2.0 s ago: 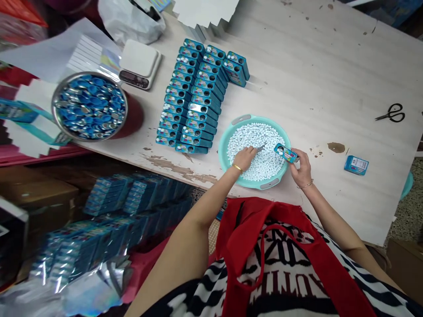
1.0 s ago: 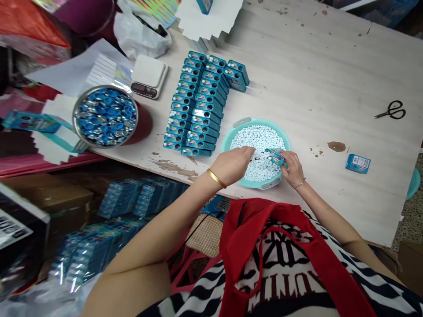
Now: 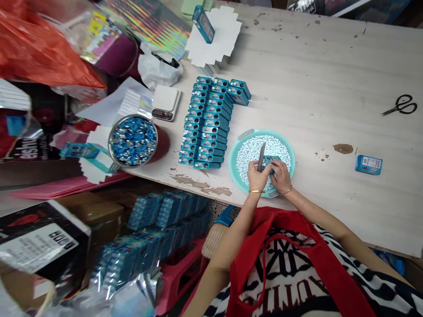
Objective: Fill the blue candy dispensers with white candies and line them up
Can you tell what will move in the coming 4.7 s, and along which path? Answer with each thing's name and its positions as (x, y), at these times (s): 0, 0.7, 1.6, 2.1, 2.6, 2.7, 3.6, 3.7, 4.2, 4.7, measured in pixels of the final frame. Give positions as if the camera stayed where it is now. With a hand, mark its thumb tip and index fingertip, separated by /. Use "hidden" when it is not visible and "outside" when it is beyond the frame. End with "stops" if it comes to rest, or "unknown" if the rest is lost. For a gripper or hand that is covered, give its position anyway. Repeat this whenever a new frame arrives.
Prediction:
metal scoop: (261, 156) (237, 99) (230, 168) (249, 150) (269, 145) (273, 153) (277, 165) (278, 168) (285, 172) (294, 171)
teal bowl of white candies: (262, 163) (261, 167) (267, 169) (280, 171) (290, 171) stops
blue candy dispenser: (270, 162) (237, 105) stops
blue candy dispenser: (369, 165) (369, 165) (369, 165) (369, 165) (369, 165) (367, 167) (338, 207) (334, 217) (334, 200) (323, 179)
left hand: (271, 165)/(261, 164) (229, 110)/(232, 102) (239, 171)/(237, 170) (256, 160)/(249, 163) (270, 155)/(265, 146) (272, 161)/(268, 153) (270, 173)/(272, 170) (270, 176)/(272, 174) (286, 174)/(288, 170) (286, 175)/(287, 169)
right hand: (272, 173)/(268, 166) (282, 144)/(285, 139) (295, 153)/(296, 157) (314, 171)/(315, 177) (366, 169)/(369, 175) (372, 164)/(379, 173) (356, 199)/(332, 189) (353, 210)/(324, 196) (329, 208)/(329, 185) (320, 184)/(324, 176)

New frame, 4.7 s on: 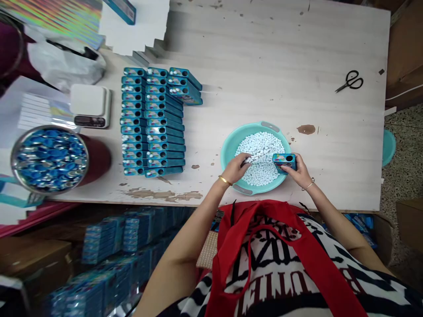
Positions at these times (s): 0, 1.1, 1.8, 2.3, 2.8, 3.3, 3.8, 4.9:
metal scoop: (258, 158) (242, 152) (260, 156) (262, 160) (244, 156) (267, 160) (259, 162) (267, 159)
blue candy dispenser: (285, 160) (277, 158) (288, 154) (271, 160) (279, 156) (287, 152) (269, 159) (290, 151)
left hand: (250, 164)/(251, 157) (233, 157)/(237, 155) (249, 161)/(253, 156) (251, 163)/(257, 163) (236, 157)/(241, 157) (257, 165)/(260, 160) (245, 164)/(252, 161) (256, 165)/(258, 159)
right hand: (283, 166)/(287, 157) (278, 163)/(278, 154) (286, 159)/(289, 151) (276, 165)/(269, 156) (282, 161)/(280, 152) (285, 157)/(289, 149) (275, 166)/(270, 157) (288, 157)/(292, 150)

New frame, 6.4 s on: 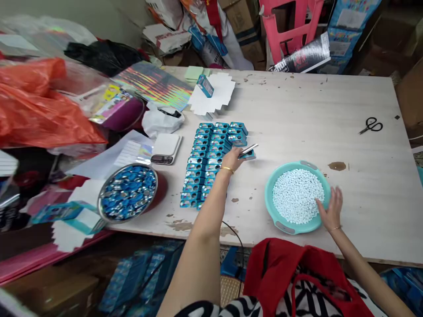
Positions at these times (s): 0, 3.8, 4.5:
left hand: (245, 159)/(245, 155) (401, 270)/(402, 256) (334, 262)/(336, 258)
right hand: (315, 200)/(330, 187) (393, 270)/(394, 264) (334, 276)/(340, 263)

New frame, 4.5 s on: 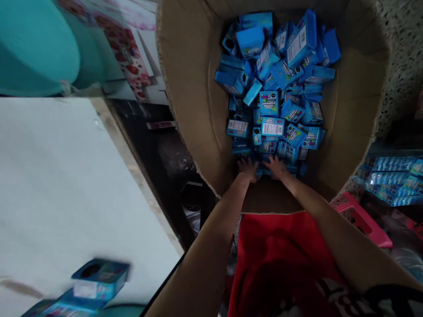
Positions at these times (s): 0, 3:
left hand: (254, 182)/(257, 163) (225, 71)/(226, 77)
right hand: (272, 177)/(262, 161) (243, 74)/(243, 29)

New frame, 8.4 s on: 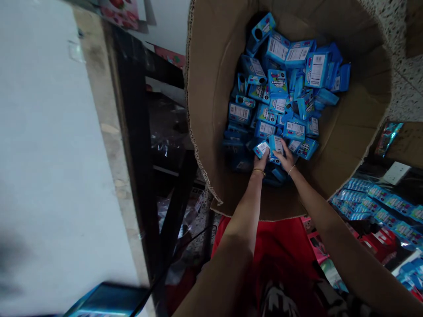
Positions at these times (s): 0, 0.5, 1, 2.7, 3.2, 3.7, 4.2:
bunch of blue candy dispensers: (270, 148) (293, 178) hidden hidden hidden hidden hidden
blue candy dispenser: hidden (116, 295) (116, 295) outside outside outside outside
right hand: (274, 152)/(280, 139) (307, 201)/(326, 162) unknown

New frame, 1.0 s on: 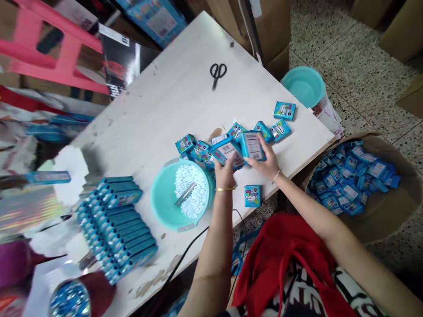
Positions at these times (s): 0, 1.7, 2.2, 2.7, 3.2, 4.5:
metal scoop: (186, 194) (186, 194) (189, 189) (170, 198) (149, 224) (193, 205)
blue candy dispenser: (252, 195) (237, 205) (202, 185) (208, 210) (193, 200) (202, 201)
left hand: (234, 153)/(227, 151) (40, 303)/(42, 289) (172, 203)/(181, 198) (159, 212)/(164, 208) (137, 240)/(146, 240) (185, 210)/(186, 209)
right hand: (246, 158)/(259, 132) (215, 226)/(222, 211) (169, 189)/(191, 183) (175, 217)/(191, 208) (151, 211)/(168, 196) (150, 214)/(173, 195)

